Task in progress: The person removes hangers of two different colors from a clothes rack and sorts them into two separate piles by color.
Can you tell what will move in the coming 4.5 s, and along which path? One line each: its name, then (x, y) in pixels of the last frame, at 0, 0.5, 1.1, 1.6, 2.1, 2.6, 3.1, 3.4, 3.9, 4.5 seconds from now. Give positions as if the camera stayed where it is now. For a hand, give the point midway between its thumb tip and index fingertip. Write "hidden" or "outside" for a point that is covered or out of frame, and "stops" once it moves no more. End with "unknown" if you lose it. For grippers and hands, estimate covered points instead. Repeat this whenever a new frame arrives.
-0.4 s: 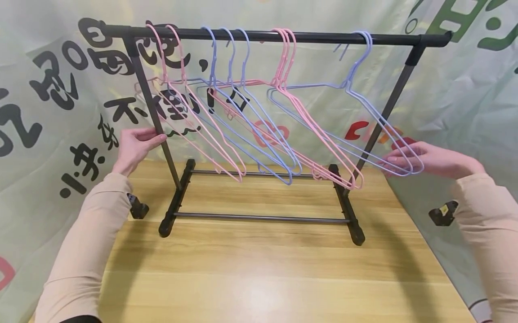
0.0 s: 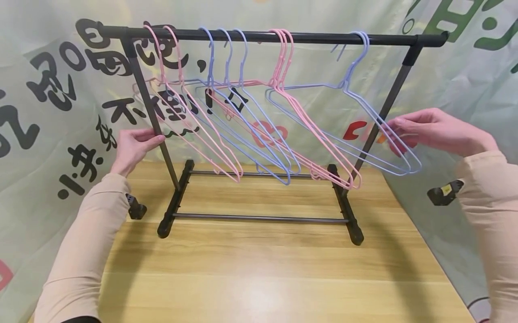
blue wire hanger: (349, 114) (348, 114) (351, 109) (364, 102) (372, 101) (371, 131) (354, 168) (343, 184) (330, 204) (324, 218)
right hand: (395, 132) (382, 126) (390, 121) (403, 117) (411, 116) (411, 145) (391, 179) (380, 193) (366, 214) (355, 228)

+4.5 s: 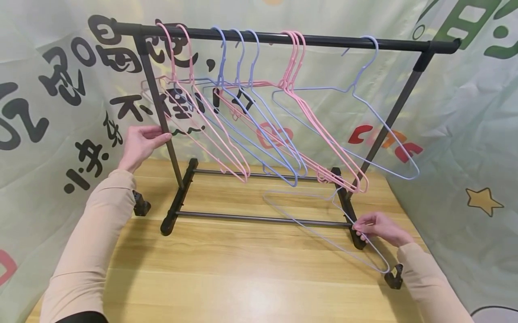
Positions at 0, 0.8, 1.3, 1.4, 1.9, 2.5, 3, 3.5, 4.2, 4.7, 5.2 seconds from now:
blue wire hanger: (350, 119) (350, 119) (350, 119) (350, 119) (349, 120) (350, 118) (361, 109) (363, 128) (346, 168) (340, 191) (334, 211)
right hand: (359, 232) (357, 238) (407, 159) (412, 142) (395, 137) (395, 138) (410, 131) (410, 150) (391, 189) (381, 208) (371, 225)

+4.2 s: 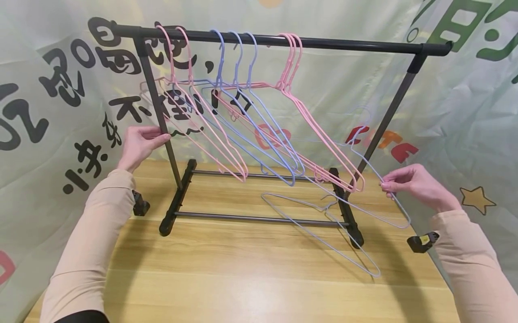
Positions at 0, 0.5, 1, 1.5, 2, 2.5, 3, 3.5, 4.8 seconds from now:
blue wire hanger: (343, 168) (337, 191) (331, 210) (327, 220) (323, 224) stops
pink wire hanger: (291, 121) (291, 121) (291, 121) (291, 121) (291, 121) (291, 121) (291, 121) (290, 122) (304, 113)
right hand: (387, 189) (377, 207) (368, 224) (360, 234) (359, 238) (369, 153) (332, 139) (328, 140) (344, 131)

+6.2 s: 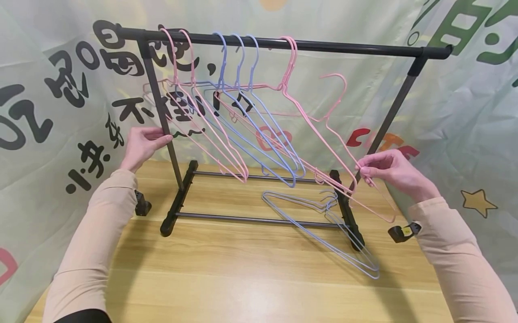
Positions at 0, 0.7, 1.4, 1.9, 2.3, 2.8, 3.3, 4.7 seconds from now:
pink wire hanger: (319, 151) (299, 181) (272, 204) (259, 211) (267, 197) (256, 211) (230, 221) (219, 231)
right hand: (364, 172) (342, 202) (312, 218) (297, 221) (304, 215) (292, 224) (266, 231) (257, 230)

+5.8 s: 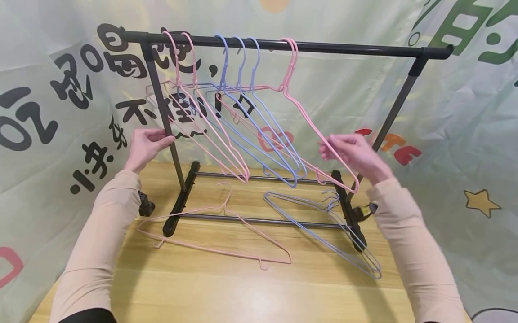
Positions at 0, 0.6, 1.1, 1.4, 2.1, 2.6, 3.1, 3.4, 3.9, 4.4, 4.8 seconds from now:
pink wire hanger: (289, 125) (289, 125) (292, 124) (296, 119) (318, 127) (316, 147) (309, 169) (298, 182) (276, 195) (251, 206) (235, 215)
right hand: (324, 147) (321, 137) (325, 132) (332, 130) (360, 145) (356, 162) (348, 182) (338, 191) (312, 202) (287, 211) (274, 216)

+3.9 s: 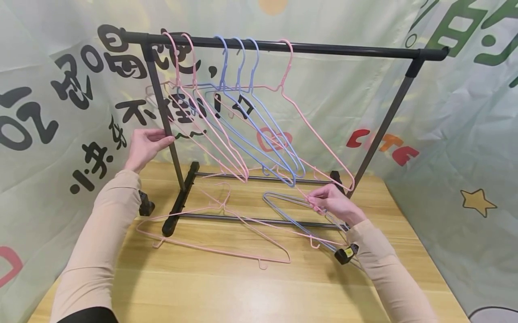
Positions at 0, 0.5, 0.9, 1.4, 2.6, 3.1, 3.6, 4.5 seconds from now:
pink wire hanger: (275, 195) (250, 206) (234, 214) (225, 219) (220, 230) stops
right hand: (311, 202) (286, 211) (273, 216) (261, 221) (255, 227) (255, 228) (255, 228) (313, 176)

